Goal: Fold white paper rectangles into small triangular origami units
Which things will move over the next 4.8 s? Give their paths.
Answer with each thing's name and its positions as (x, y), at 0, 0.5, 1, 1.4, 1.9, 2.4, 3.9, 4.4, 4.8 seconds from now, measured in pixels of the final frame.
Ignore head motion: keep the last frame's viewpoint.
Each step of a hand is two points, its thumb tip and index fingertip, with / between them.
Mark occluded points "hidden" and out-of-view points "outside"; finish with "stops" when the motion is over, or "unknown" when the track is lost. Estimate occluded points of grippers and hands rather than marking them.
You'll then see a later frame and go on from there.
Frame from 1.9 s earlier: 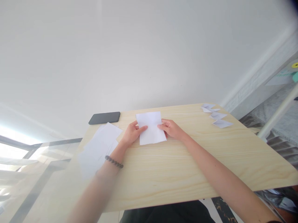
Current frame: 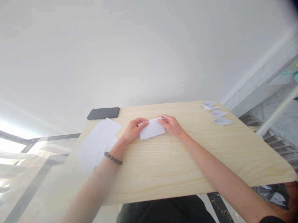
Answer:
white paper sheet: (152, 128) (152, 129) (152, 129) (153, 130) (152, 129) (153, 129) (152, 128) (153, 134) (153, 136)
left hand: (148, 123)/(148, 123) (149, 123)/(149, 123) (149, 123)/(149, 123) (149, 123)/(149, 124) (149, 123)/(149, 123) (149, 124)/(149, 124) (148, 121)/(148, 122) (151, 125)/(151, 126) (152, 127)/(151, 129)
right hand: (159, 121)/(157, 121) (158, 121)/(157, 121) (159, 121)/(157, 121) (159, 121)/(157, 121) (159, 122)/(157, 121) (159, 121)/(156, 121) (159, 121)/(156, 119) (154, 125)/(154, 127) (154, 127)/(155, 130)

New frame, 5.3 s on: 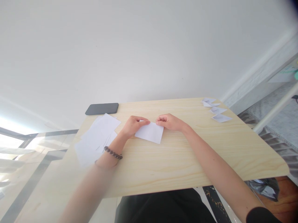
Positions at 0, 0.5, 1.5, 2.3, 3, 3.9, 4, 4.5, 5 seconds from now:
white paper sheet: (150, 132) (148, 127) (156, 127) (152, 128) (149, 130) (159, 126) (161, 124) (151, 131) (157, 127)
right hand: (158, 124)/(159, 127) (165, 122)/(166, 126) (159, 118)/(158, 121) (154, 120)/(153, 123) (161, 120)/(159, 123) (165, 116)/(165, 122) (166, 116)/(167, 121) (157, 122)/(157, 126) (164, 118)/(163, 122)

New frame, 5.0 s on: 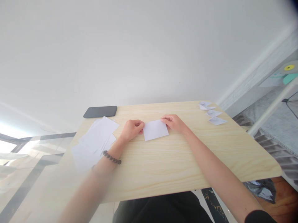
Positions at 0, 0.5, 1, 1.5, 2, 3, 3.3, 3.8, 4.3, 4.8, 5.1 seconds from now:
white paper sheet: (155, 129) (154, 131) (154, 131) (153, 131) (154, 131) (150, 136) (155, 131) (158, 129) (150, 133) (149, 131) (151, 128)
left hand: (143, 125)/(144, 129) (147, 124)/(147, 128) (147, 124)/(147, 128) (147, 124)/(147, 128) (147, 124)/(147, 128) (149, 127)/(148, 129) (147, 126)/(146, 129) (144, 122)/(145, 125) (148, 124)/(148, 128) (146, 123)/(146, 125) (148, 128)/(150, 124)
right hand: (162, 121)/(161, 124) (160, 121)/(160, 125) (160, 121)/(159, 125) (160, 121)/(159, 125) (160, 122)/(159, 125) (153, 127)/(151, 129) (158, 123)/(158, 125) (162, 121)/(161, 123) (158, 125)/(158, 128) (157, 124)/(156, 124) (157, 122)/(156, 121)

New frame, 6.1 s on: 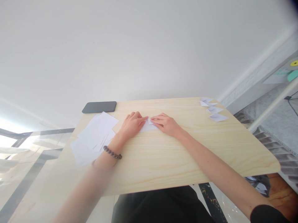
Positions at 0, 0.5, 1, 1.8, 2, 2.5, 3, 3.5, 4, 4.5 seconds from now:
white paper sheet: (149, 125) (149, 126) (150, 125) (148, 129) (148, 131) (148, 132) (147, 131) (152, 133) (152, 133) (149, 132)
left hand: (145, 122)/(149, 118) (145, 122)/(149, 118) (149, 122)/(148, 120) (149, 121)/(148, 122) (149, 122)/(149, 123) (149, 123)/(147, 126) (149, 123)/(146, 125) (148, 124)/(147, 127) (151, 124)/(150, 127) (149, 123)/(147, 127)
right hand: (156, 124)/(150, 123) (156, 124)/(150, 124) (157, 124)/(152, 125) (153, 122)/(151, 123) (153, 123)/(151, 123) (158, 125)/(159, 128) (159, 123)/(159, 128) (157, 125)/(157, 128) (156, 125)/(156, 128) (163, 125)/(163, 129)

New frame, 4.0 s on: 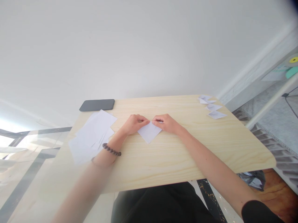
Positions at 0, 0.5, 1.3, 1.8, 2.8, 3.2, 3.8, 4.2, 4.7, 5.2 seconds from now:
white paper sheet: (150, 131) (148, 130) (148, 131) (153, 130) (150, 116) stops
left hand: (149, 121)/(149, 125) (147, 121)/(146, 125) (148, 122)/(147, 125) (146, 122)/(147, 123) (144, 120)/(147, 119) (146, 121)/(149, 119) (148, 125)/(151, 123) stops
right hand: (155, 123)/(155, 126) (161, 123)/(162, 126) (156, 122)/(157, 126) (159, 120)/(159, 124) (151, 127)/(150, 122) (154, 120)/(153, 122) (156, 115)/(158, 118) (156, 115)/(159, 117) (156, 115)/(159, 117) (155, 119)/(157, 115)

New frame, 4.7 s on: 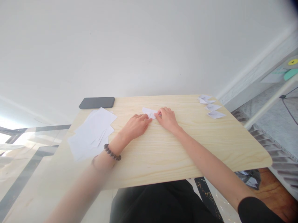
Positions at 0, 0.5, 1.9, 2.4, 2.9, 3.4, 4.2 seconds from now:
right hand: (156, 114)/(158, 116) (155, 117)/(157, 114) (157, 117)/(158, 112) (155, 119)/(158, 111) (159, 117)/(158, 110) (162, 115)/(160, 109) (164, 113)/(160, 107)

